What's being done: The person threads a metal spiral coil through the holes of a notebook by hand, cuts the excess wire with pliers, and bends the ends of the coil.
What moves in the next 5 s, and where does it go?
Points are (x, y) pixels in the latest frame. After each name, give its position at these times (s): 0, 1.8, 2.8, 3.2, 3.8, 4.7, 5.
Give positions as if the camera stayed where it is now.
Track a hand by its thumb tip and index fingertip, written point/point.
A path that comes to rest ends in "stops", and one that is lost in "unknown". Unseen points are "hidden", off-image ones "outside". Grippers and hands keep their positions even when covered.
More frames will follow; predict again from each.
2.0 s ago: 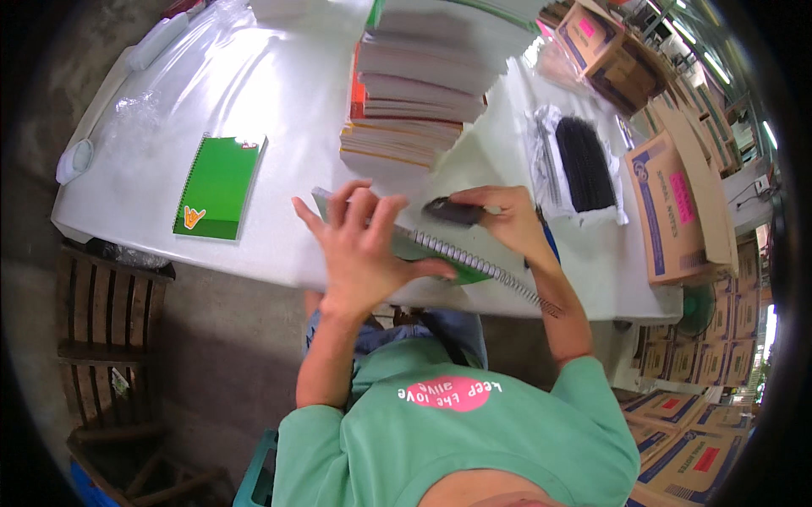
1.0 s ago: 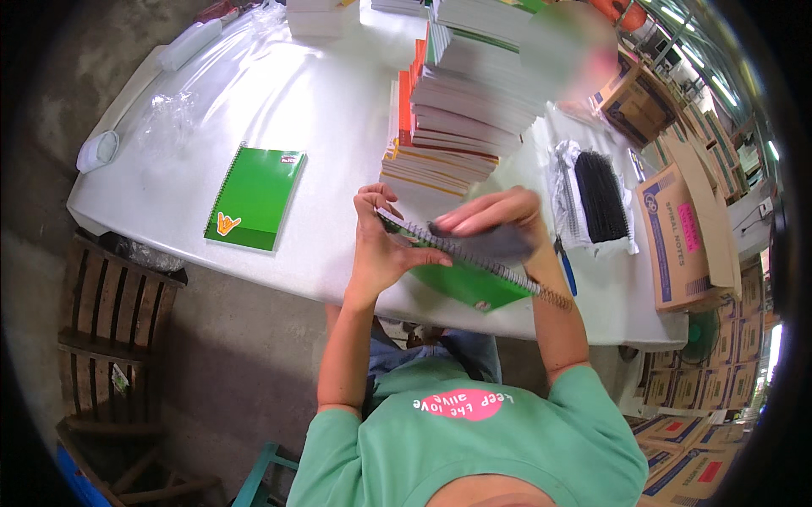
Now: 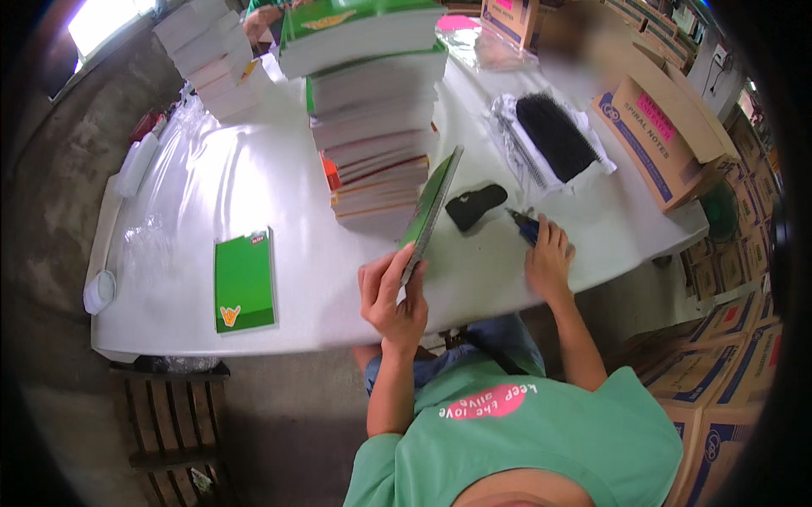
green spiral notebook: (429, 213) (281, 284) (263, 272) (250, 275) (244, 281) stops
blue-handled pliers: (527, 227) (515, 271) stops
bundle of black spiral coils: (554, 136) (554, 136) (554, 136) (561, 126) (559, 142) (590, 173) (585, 161)
white plastic wrapper: (514, 146) (514, 146) (514, 146) (514, 146) (560, 183) (611, 164) (636, 170)
black spiral coil: (434, 215) (272, 287) (295, 266) (278, 271) stops
left hand: (412, 262)/(402, 249) (239, 344)/(199, 357) (237, 306)/(219, 300) (254, 276)/(225, 264) (535, 121)/(523, 134) (560, 162)/(586, 151) (542, 123)/(563, 88)
right hand: (527, 252)/(542, 216) (302, 297)/(234, 261) (269, 269)/(286, 245) (547, 165)/(553, 145) (568, 132)/(572, 149) (529, 196)/(529, 183) (529, 177)/(534, 145)

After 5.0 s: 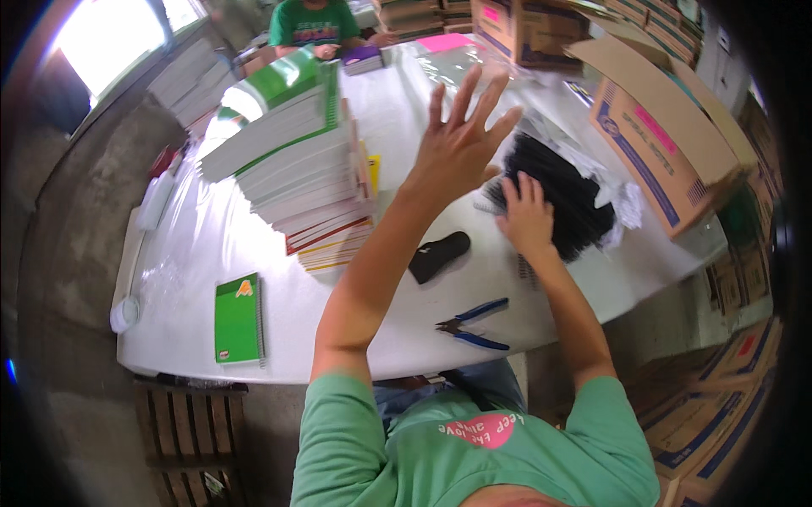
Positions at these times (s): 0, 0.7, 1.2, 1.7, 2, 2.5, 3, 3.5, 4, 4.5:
green spiral notebook: (264, 91) (276, 85) (355, 39) (307, 323) (327, 325) (335, 323) (335, 320) stops
bundle of black spiral coils: (558, 196) (522, 212) stops
black spiral coil: hidden hidden hidden (465, 285) (428, 304) (439, 293) (434, 286) (435, 289) (442, 304) (422, 313)
left hand: (496, 163)/(515, 118) (265, 129)/(241, 104) (222, 94)/(192, 81) (342, 313)/(353, 299) (374, 310)/(377, 293) (383, 314)/(376, 296) (392, 307)/(375, 290) (393, 307)/(376, 293) (378, 302)/(344, 288) (380, 309)/(349, 298)
right hand: (506, 214)/(508, 180) (360, 29)/(373, 47) (411, 60)/(443, 27) (441, 302)/(441, 260) (411, 312)/(413, 293) (438, 300)/(424, 285) (437, 289)/(421, 276) (433, 297)/(417, 290) (432, 313)/(428, 296) (423, 326)/(412, 307)

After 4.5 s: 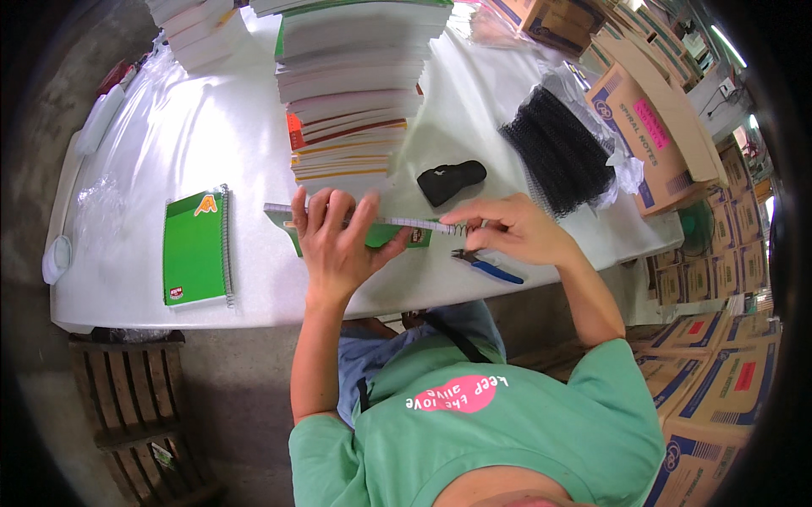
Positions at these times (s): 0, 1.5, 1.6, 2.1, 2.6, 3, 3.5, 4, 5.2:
green spiral notebook: (355, 231) (352, 238) (362, 244) (382, 250) (415, 242) (412, 248) (402, 248) (363, 220) (379, 198)
black rubber pad: (450, 180) (423, 212) (452, 199) (470, 214) (395, 213) (392, 217) (340, 215) (494, 152) (494, 152)
blue-handled pliers: (486, 264) (486, 264) (486, 264) (486, 264) (486, 264) (486, 264) (486, 264) (486, 264) (437, 286)
black spiral coil: (467, 231) (450, 231) (461, 240) (433, 247) (448, 229) (430, 239) (410, 240) (358, 193) (398, 189)
left hand: (403, 227)/(372, 208) (440, 243)/(368, 199) (443, 247)/(371, 198) (382, 245)/(325, 237) (389, 233)/(317, 214) (389, 240)/(304, 219) (388, 247)/(307, 214) (276, 237)/(287, 237) (369, 251)/(374, 232)
right hand: (468, 246)/(454, 224) (435, 209)/(413, 203) (440, 212)/(414, 201) (451, 221)/(437, 218) (395, 208)/(375, 200) (380, 208)/(349, 203) (368, 219)/(330, 215) (489, 219)/(503, 169) (434, 310)/(427, 266)

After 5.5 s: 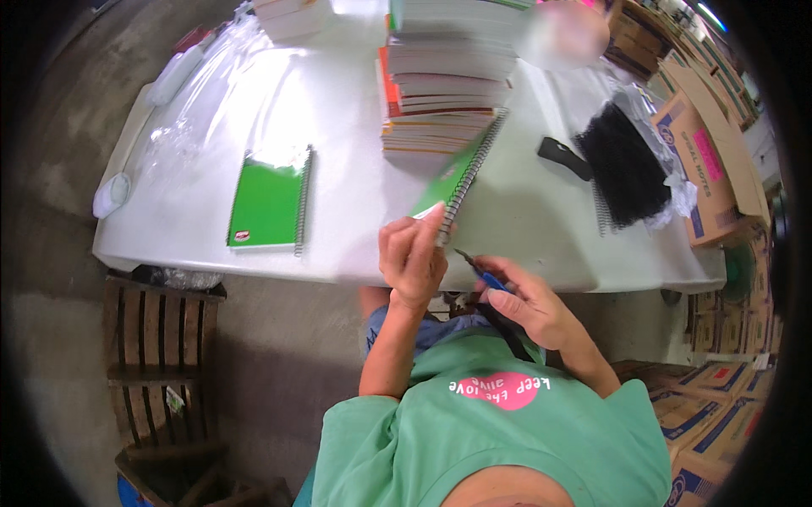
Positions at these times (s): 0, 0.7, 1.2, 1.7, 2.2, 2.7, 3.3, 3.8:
green spiral notebook: (454, 184) (315, 218) (277, 197) stops
green spiral notebook: outside outside outside outside outside (448, 50) (450, 229) (448, 232)
blue-handled pliers: (485, 275) (544, 241) stops
black spiral coil: (472, 174) (289, 188) (243, 199) (236, 196) stops
left hand: (429, 222)/(430, 204) (235, 277)/(228, 271) (248, 244)/(235, 233) (251, 248)/(230, 232) (224, 217)/(179, 222) (376, 57)/(380, 37) (445, 231)/(447, 215) (457, 233)/(471, 219)
right hand: (493, 294)/(477, 264) (384, 181)/(388, 143) (300, 151)/(303, 139) (284, 157)/(280, 138) outside (527, 148)/(559, 117) (591, 163)/(593, 158) (590, 157)/(592, 151)

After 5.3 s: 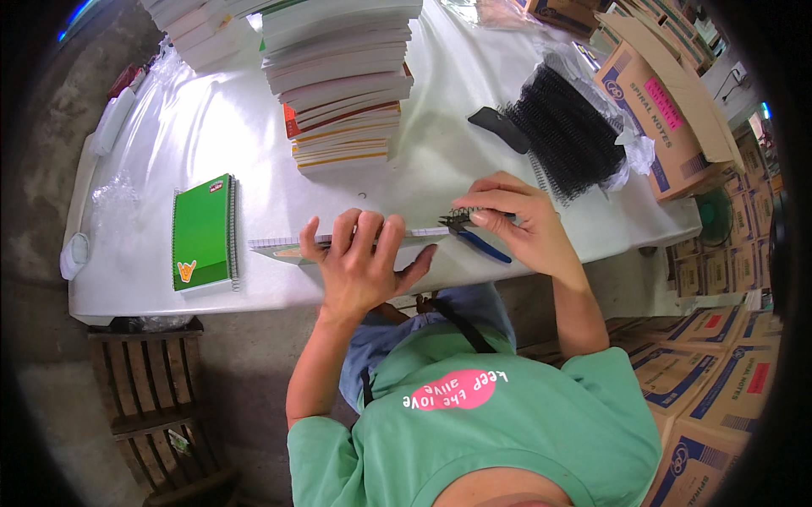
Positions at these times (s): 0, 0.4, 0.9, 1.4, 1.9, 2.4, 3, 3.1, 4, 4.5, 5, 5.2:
green spiral notebook: (349, 247) (348, 240) (348, 238) (354, 242) (353, 234) (362, 240) (364, 233) (364, 233) (396, 232) (396, 244) stops
black rubber pad: (499, 128) (499, 128) (499, 128) (499, 128) (499, 128) (489, 113) (449, 204) (444, 195) (472, 190) (417, 204) (411, 190) (383, 196)
black spiral coil: (476, 213) (465, 226) (450, 218) (459, 227) (513, 208) (492, 232) (481, 229) (483, 234) (490, 230) (463, 240) (476, 248) (469, 248)
left hand: (426, 244)/(392, 230) (445, 228)/(396, 232) (442, 225)/(400, 218) (424, 233)/(393, 228) (421, 228)/(394, 216) (435, 237)/(398, 229) (442, 239)/(402, 222) (443, 241)/(402, 220) (419, 234)/(360, 215) (416, 242)/(355, 233) (414, 248)/(335, 219) (415, 251)/(331, 217)
right hand: (478, 212)/(461, 199) (468, 227)/(446, 219) (450, 237)/(442, 205) (472, 237)/(449, 219) (481, 170)/(460, 159) (504, 139)/(494, 127) (478, 210)/(455, 202) (477, 200)/(458, 191) (480, 192)/(463, 191) (452, 211)/(430, 201) (437, 207)/(419, 199) (430, 210)/(407, 200)

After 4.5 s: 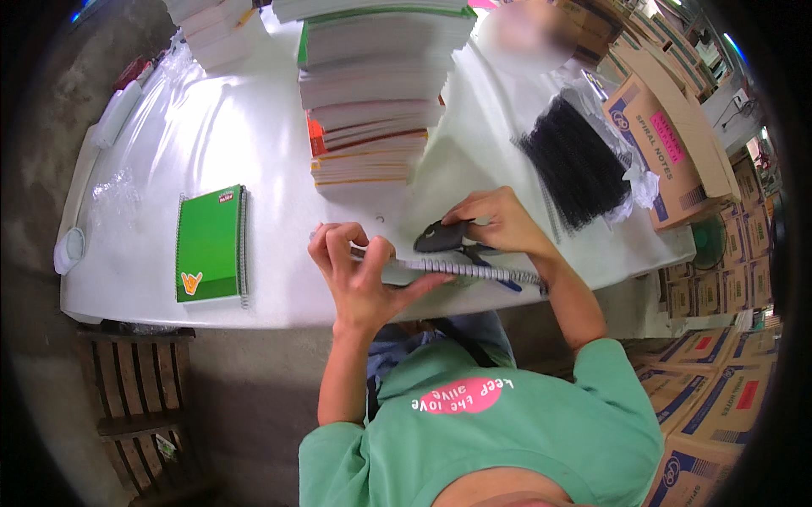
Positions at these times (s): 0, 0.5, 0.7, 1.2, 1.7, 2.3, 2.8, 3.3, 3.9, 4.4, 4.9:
green spiral notebook: (412, 270) (410, 267) (416, 268) (444, 274) (441, 277) (407, 240) (412, 229) (438, 233) (449, 220) (426, 217) (293, 293)
black rubber pad: (444, 236) (443, 224) (416, 228) (411, 217) (385, 232) (510, 181) stops
blue-handled pliers: (492, 266) (492, 266) (492, 266) (492, 266) (492, 266) (492, 266) (499, 278) (480, 286) (487, 298) (482, 339) (442, 304)
black spiral coil: (482, 271) (496, 280) (489, 279) (470, 267) (458, 270) (405, 213) (435, 201) (458, 211) (462, 212) (460, 212) (276, 264)
left hand: (436, 271)/(380, 260) (435, 277)/(360, 245) (436, 280)/(356, 243) (422, 267)/(340, 230) (424, 275)/(344, 224) (338, 236)/(338, 234) (394, 249)/(383, 237) (410, 260)/(412, 244) (423, 260)/(422, 243) (421, 268)/(426, 261) (219, 364)/(191, 348)
right hand: (473, 242)/(453, 232) (460, 238)/(444, 229) (454, 241)/(432, 231) (433, 232)/(413, 215) (404, 238)/(375, 226) (502, 247)/(513, 208) (477, 293)/(494, 236) (480, 310)/(481, 254) (481, 324)/(490, 263) (490, 353)/(462, 319) (440, 278)/(456, 217)

